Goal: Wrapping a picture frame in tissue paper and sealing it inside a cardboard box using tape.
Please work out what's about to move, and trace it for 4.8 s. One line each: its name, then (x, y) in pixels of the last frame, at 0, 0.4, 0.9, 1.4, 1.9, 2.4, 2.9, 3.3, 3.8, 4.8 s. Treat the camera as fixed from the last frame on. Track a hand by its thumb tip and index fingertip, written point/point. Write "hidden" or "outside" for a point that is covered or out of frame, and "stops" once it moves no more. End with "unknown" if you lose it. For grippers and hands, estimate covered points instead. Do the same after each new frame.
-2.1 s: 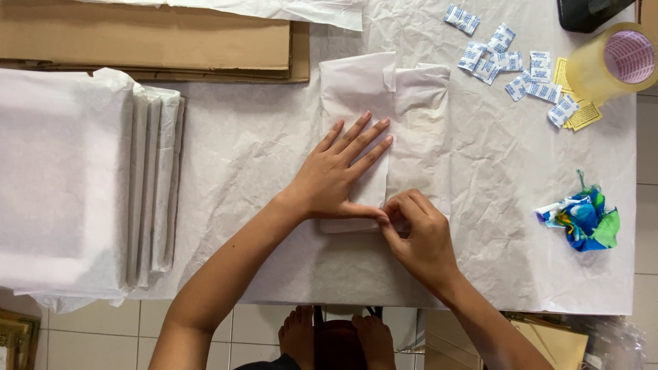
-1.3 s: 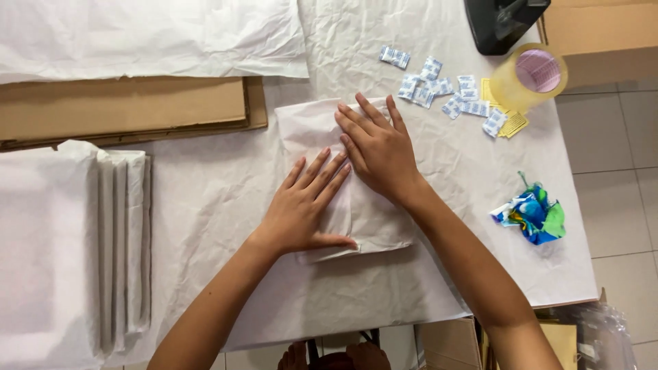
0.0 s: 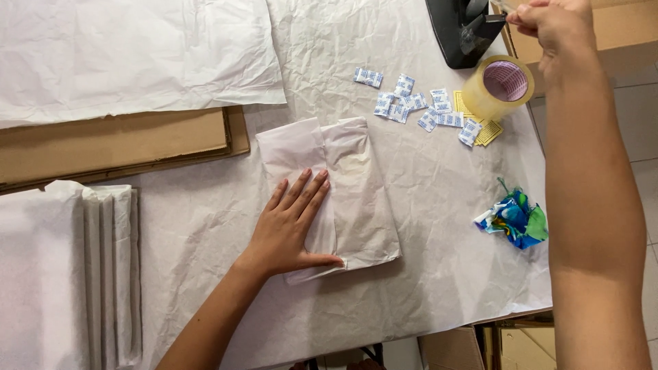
picture frame wrapped in white tissue: (328, 198) (327, 198) (328, 200) (329, 195) (330, 195) (329, 196) (317, 196) (234, 204) (270, 207) (214, 257)
small strip of clear tape: (501, 6) (495, 12) (498, 34) (327, 187) (326, 185) (328, 187) hidden hidden hidden hidden
left hand: (343, 265)/(329, 181) (342, 265)/(329, 182) (342, 265)/(326, 181) (341, 268)/(318, 176) (342, 268)/(318, 176) (342, 265)/(333, 187) (306, 234)/(294, 179) (198, 228)/(238, 206) (222, 229)/(237, 217) outside/(81, 347)
right hand: (517, 11)/(521, 6) (491, 22)/(500, 32) (507, 42)/(508, 41) (337, 190)/(324, 170) (334, 197)/(336, 170) (355, 194)/(383, 165) (339, 181)/(332, 172) (268, 277)/(241, 243) (325, 228)/(333, 192) (246, 295)/(249, 270)

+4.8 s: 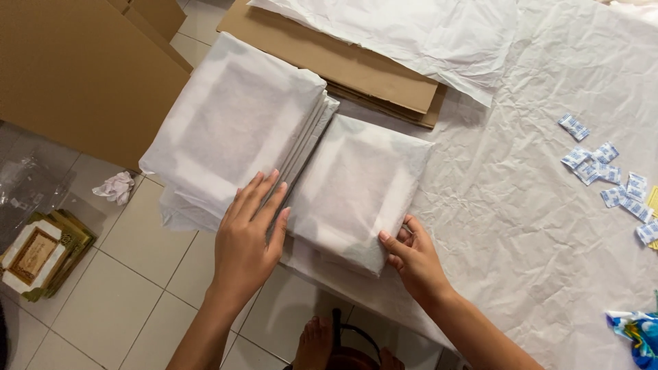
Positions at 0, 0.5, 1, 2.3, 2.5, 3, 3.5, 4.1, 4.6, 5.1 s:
stack of white tissue paper sheets: (396, 26) (396, 26) outside (447, 16) (444, 11) (478, 37) (460, 57) (506, 33) (509, 30) (491, 58)
left hand: (289, 212)/(286, 186) (364, 220)/(367, 189) (378, 218)/(375, 178) (378, 223)/(377, 184) (378, 222)/(376, 184) (375, 222)/(375, 180) (376, 221)/(375, 179) (376, 217)/(374, 173) (384, 204)/(381, 168) (465, 126)/(428, 135)
right hand: (381, 232)/(387, 216) (381, 221)/(401, 234) (459, 101)/(458, 109) (472, 99)/(468, 90) (469, 88)/(466, 81) (547, 111)/(543, 128) (514, 138)/(508, 149) (482, 107)/(481, 102) (469, 120)/(466, 118) (577, 91)/(602, 72)

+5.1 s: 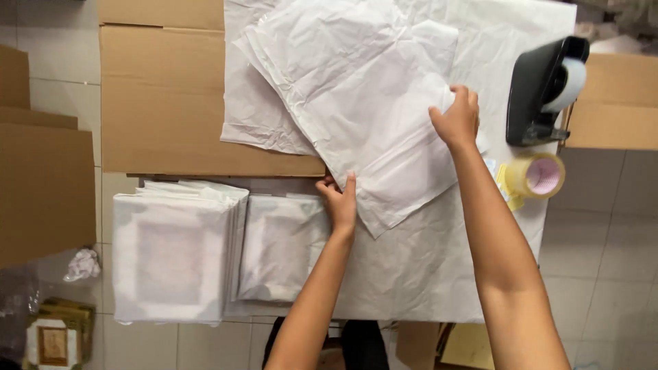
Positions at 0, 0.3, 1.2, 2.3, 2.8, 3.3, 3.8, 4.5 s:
stack of white tissue paper sheets: (358, 103) (359, 103) (359, 90) (443, 98) (430, 103) stops
brown cardboard box: (180, 57) (180, 57) (180, 57) (180, 57) (219, 68) (208, 60) (376, 30) (582, 278)
left hand: (353, 173)/(329, 177) (362, 181)/(353, 185) (357, 156)/(339, 155) (370, 141)/(360, 122) (328, 244)/(301, 217) (319, 254)/(295, 222) (276, 257)/(275, 239) outside/(542, 364)
right hand: (433, 111)/(448, 88) (441, 113)/(450, 105) (441, 82)/(450, 83) (450, 229)/(461, 211) (321, 166)/(332, 150) (296, 150)/(306, 149) (482, 227)/(520, 229) outside

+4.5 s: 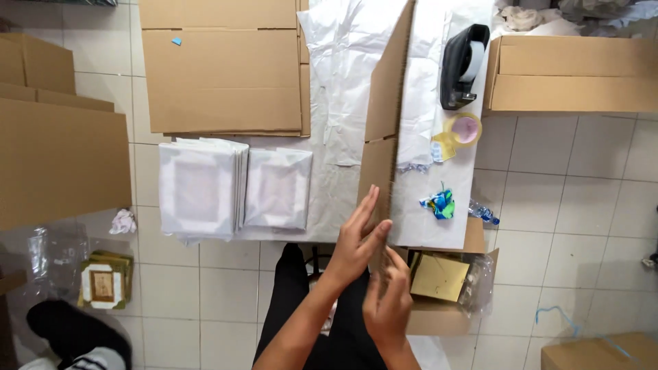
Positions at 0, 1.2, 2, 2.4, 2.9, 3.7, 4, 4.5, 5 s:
brown cardboard box: (385, 139) (521, 269) (442, 234) (473, 233) (441, 195) (457, 234) (410, 201) (419, 197) (403, 185)
left hand: (386, 222)/(378, 186) (381, 226)/(376, 190) (301, 224)/(284, 187) (305, 127)/(326, 98) (307, 122)/(329, 100) (367, 257)/(359, 221) (386, 236)/(369, 204) (387, 237)/(381, 203) (386, 254)/(391, 236)
right hand: (377, 272)/(385, 264) (403, 262)/(410, 241) (394, 289)/(396, 282) (388, 282)/(390, 288) (359, 237)/(357, 252) (375, 202)/(366, 219) (392, 135)/(411, 95) (386, 105)/(371, 87) (376, 150)/(368, 129)

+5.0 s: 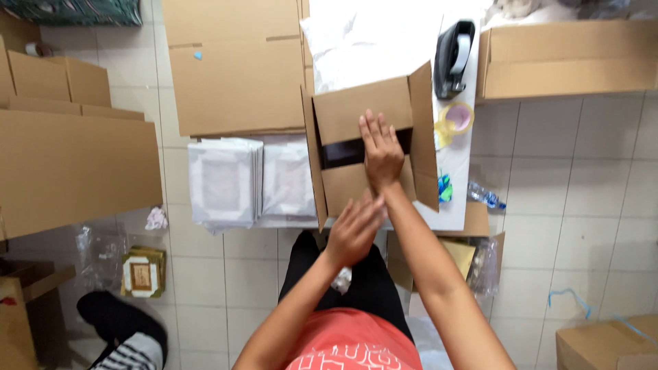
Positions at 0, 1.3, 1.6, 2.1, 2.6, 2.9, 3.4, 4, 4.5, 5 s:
brown cardboard box: (368, 146) (364, 150) (357, 149) (358, 149) (367, 147) (368, 151) (362, 156) stops
left hand: (377, 218)/(381, 203) (364, 166)/(351, 138) (362, 163)/(350, 138) (362, 170)/(349, 142) (338, 158)/(317, 141) (357, 174)/(312, 144) (350, 176)/(314, 147) (333, 175)/(317, 146) (342, 175)/(323, 146) (365, 175)/(345, 149)
right hand: (369, 134)/(361, 116) (404, 171)/(413, 141) (361, 172)/(377, 146) (360, 170)/(372, 145) (368, 167)/(382, 142) (364, 172)/(387, 147) (359, 177)/(382, 153) (398, 179)/(408, 150) (357, 177)/(365, 155) (365, 177)/(364, 155)

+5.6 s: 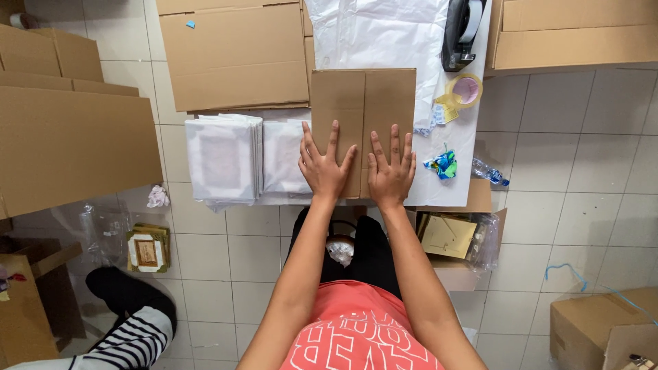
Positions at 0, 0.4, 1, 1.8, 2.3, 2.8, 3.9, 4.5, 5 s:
roll of clear yellowish packing tape: (464, 90) (464, 90) (464, 90) (464, 90) (464, 90) (465, 89) (381, 117) (384, 107) (384, 109)
left hand: (355, 148)/(337, 123) (360, 131)/(343, 105) (370, 84)/(365, 59) (371, 89)/(365, 64) (372, 86)/(368, 66) (376, 82)/(366, 70) (371, 88)/(364, 82) (372, 109)/(382, 94) (366, 97)/(377, 97)
right hand: (371, 155)/(370, 134) (370, 155)/(371, 135) (366, 159)/(381, 133) (357, 172)/(366, 146) (447, 150)/(448, 138) (449, 110)/(456, 98) (387, 131)/(390, 112) (401, 117)/(385, 120) (399, 119)/(381, 122)

